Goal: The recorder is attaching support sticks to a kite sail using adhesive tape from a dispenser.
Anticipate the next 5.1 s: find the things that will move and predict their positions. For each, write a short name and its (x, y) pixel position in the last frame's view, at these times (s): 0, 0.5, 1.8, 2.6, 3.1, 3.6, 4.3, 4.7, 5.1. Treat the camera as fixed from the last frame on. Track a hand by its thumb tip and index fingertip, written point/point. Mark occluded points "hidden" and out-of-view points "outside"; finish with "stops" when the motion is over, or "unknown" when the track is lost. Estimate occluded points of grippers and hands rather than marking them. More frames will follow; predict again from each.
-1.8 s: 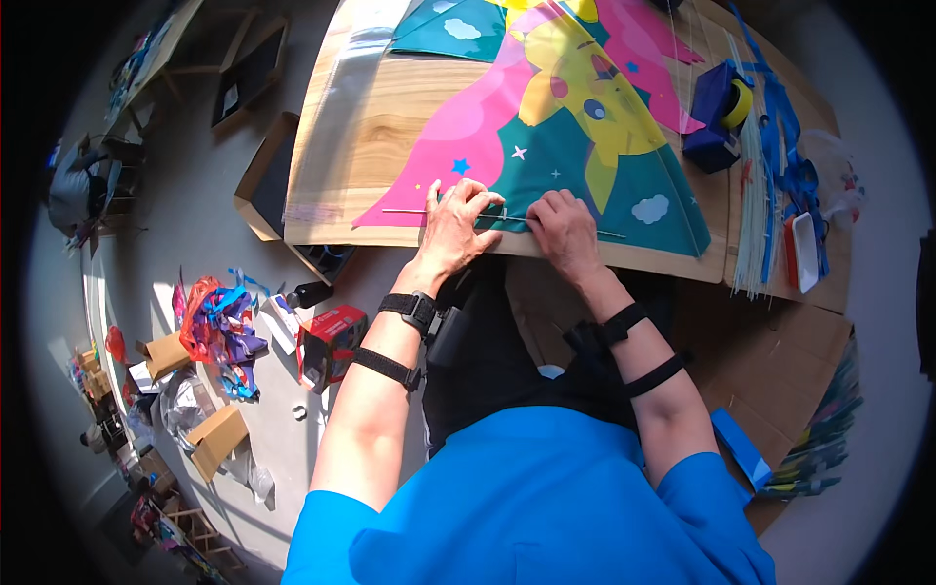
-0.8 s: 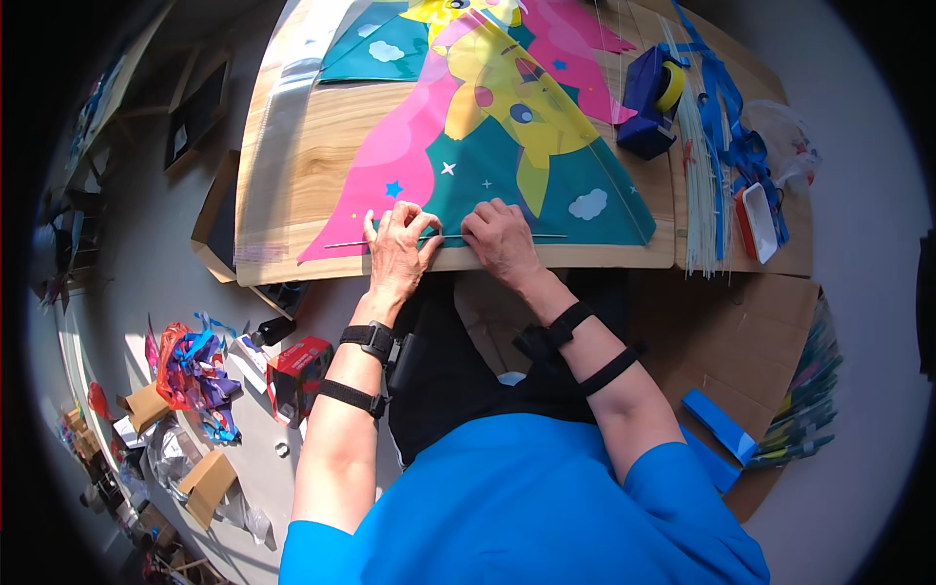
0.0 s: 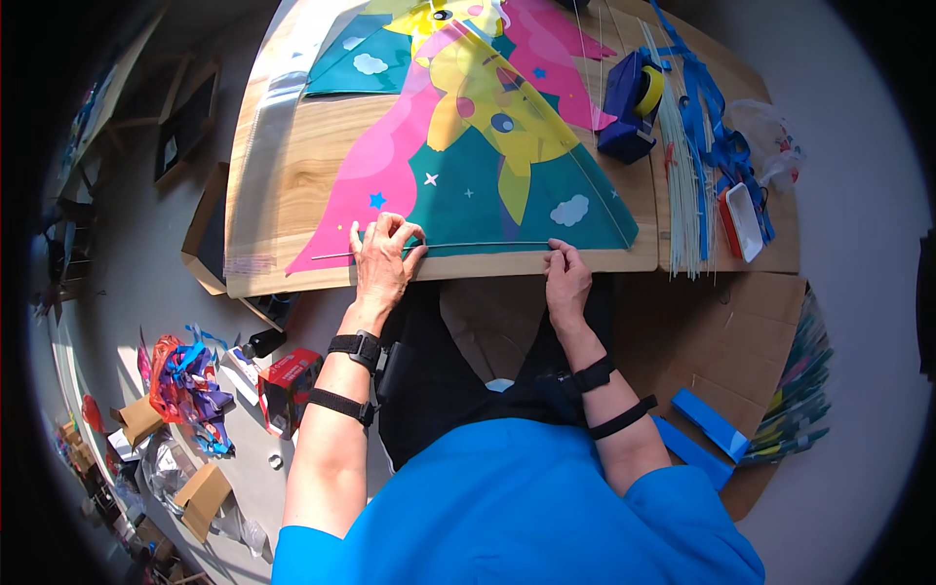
right hand: (557, 252)/(550, 244) (552, 252)/(545, 242) (532, 259)/(531, 242) (551, 248)/(559, 238) (547, 241)/(557, 238) (549, 241)/(558, 239) (464, 247)/(463, 237) (442, 241)/(444, 238) (444, 243)/(445, 238)

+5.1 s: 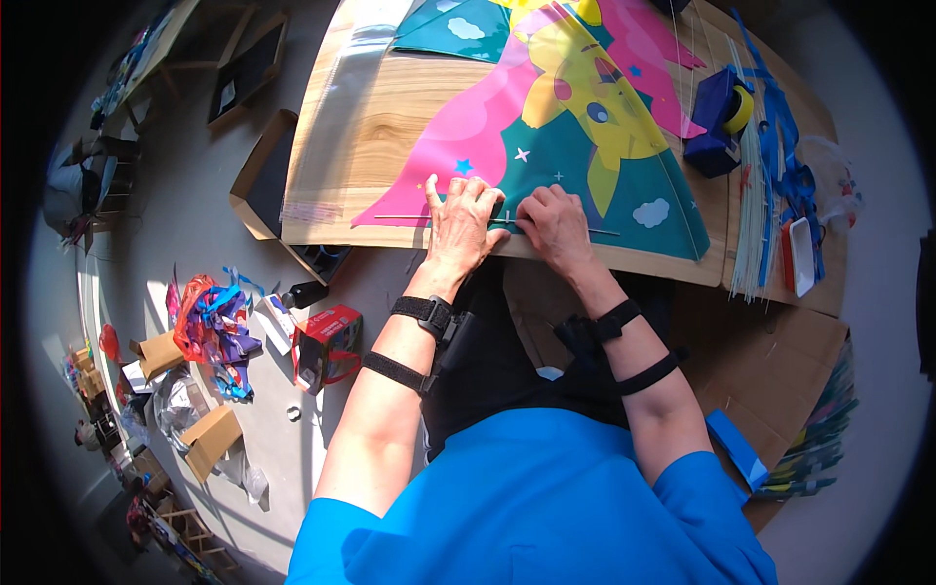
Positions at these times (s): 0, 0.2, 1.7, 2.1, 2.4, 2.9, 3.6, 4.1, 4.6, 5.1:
right hand: (522, 222)/(525, 217) (522, 222)/(523, 217) (518, 219)/(522, 217) (521, 217)/(522, 218) (520, 219)/(522, 219) (521, 220)/(523, 219) (520, 221)/(522, 220) (521, 221)/(523, 220) (528, 229)/(534, 214) (622, 247)/(630, 239)

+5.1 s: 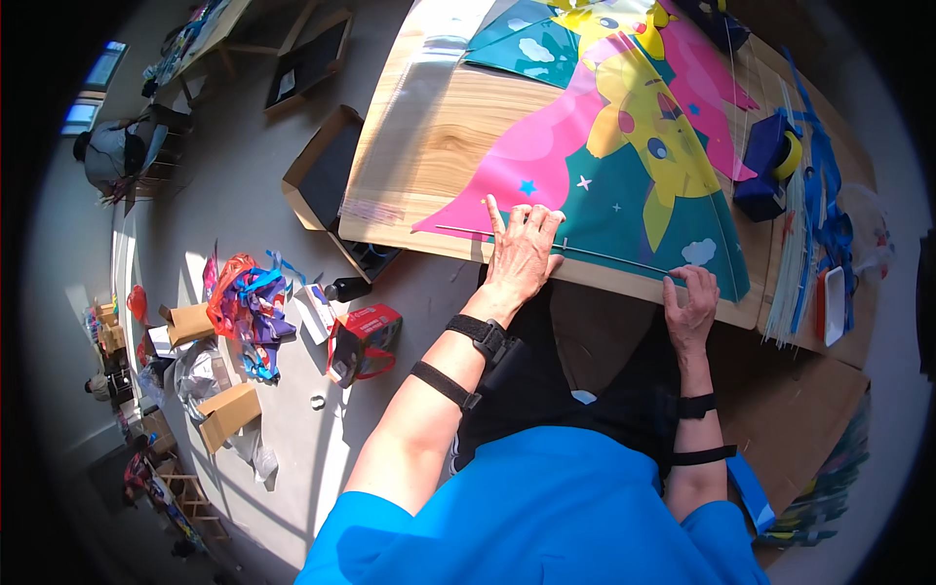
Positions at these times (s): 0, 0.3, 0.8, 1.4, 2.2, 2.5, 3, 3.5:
left hand: (556, 256)/(562, 218) (551, 258)/(559, 212) (431, 237)/(420, 227) (551, 292)/(564, 266) (552, 295)/(565, 264) (551, 295)/(564, 263) (553, 292)/(568, 256) (549, 290)/(565, 254)
right hand: (669, 282)/(677, 275) (680, 292)/(686, 285) (676, 279)/(680, 273) (578, 252)/(581, 249) (578, 245)/(581, 246) (578, 246)/(580, 246) stops

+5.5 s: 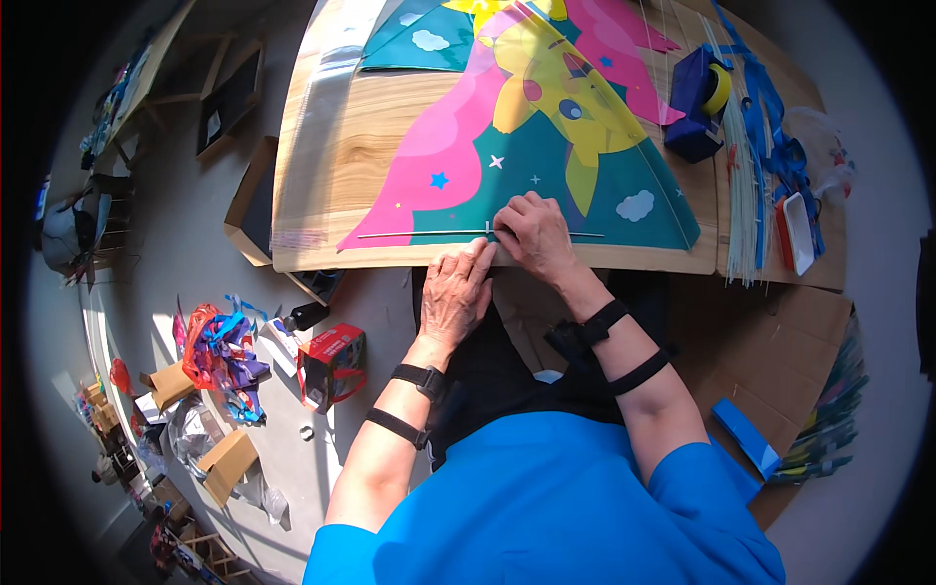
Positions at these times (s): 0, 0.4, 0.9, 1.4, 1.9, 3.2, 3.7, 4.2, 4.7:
right hand: (501, 232)/(505, 228) (503, 232)/(505, 227) (503, 229)/(505, 226) (502, 229)/(504, 228) (503, 228)/(504, 228) (607, 239)/(611, 232) (605, 233)/(614, 223) stops

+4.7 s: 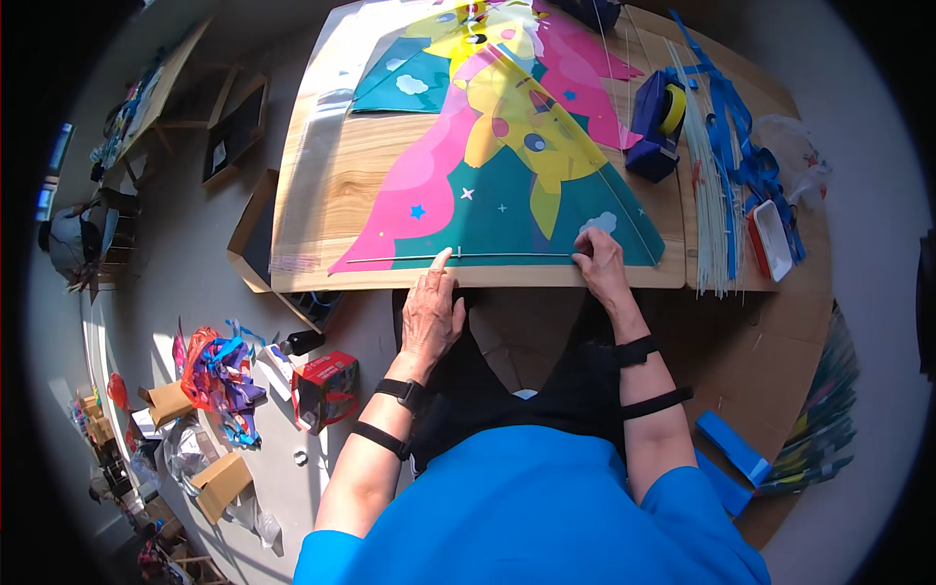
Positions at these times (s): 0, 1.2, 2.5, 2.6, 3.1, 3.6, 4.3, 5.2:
long thin white support stick: hidden hidden hidden hidden (638, 82) (694, 58) (650, 198) (650, 210)
left hand: (458, 303)/(454, 285) (464, 303)/(459, 286) (461, 358)/(473, 340) (469, 366)/(483, 347) (483, 348)/(492, 335) (521, 322)/(526, 307) (592, 341)/(589, 339) (609, 346)/(609, 348)
right hand: (579, 257)/(585, 245) (580, 254)/(588, 246) (659, 180)/(660, 170) (637, 128)/(633, 120) (621, 98)/(628, 97) (665, 119)/(658, 121) (606, 313)/(599, 318) (664, 145)/(659, 154)

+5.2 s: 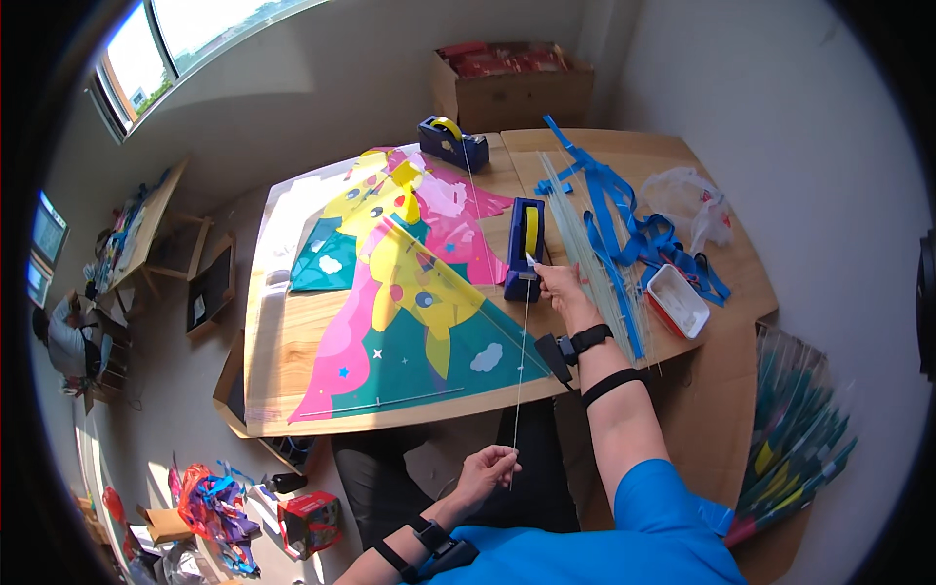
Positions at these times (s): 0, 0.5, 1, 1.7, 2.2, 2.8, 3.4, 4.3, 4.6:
long thin white support stick: (524, 329) (524, 328) (522, 328) (530, 348) (467, 371) (510, 239) (502, 245) hidden hidden
strip of clear adhesive tape: (531, 263) (532, 256) (531, 267) (539, 414) (544, 414) (532, 403) (518, 398) (439, 503) (446, 502)
left hand: (514, 454)/(518, 455) (513, 454)/(516, 454) (512, 454)/(515, 455) (530, 442)/(533, 441) (493, 450)/(493, 451) (536, 292)/(531, 296) (480, 283)/(479, 282) (346, 494)/(340, 485) (348, 493)/(349, 490)
right hand: (534, 262)/(533, 272) (537, 259)/(537, 266) (536, 262)/(538, 272) (543, 486)/(540, 495) (552, 499)/(548, 502) (526, 509)/(521, 509) (551, 508)/(546, 509) (568, 499)/(570, 491) (579, 497)/(583, 491)

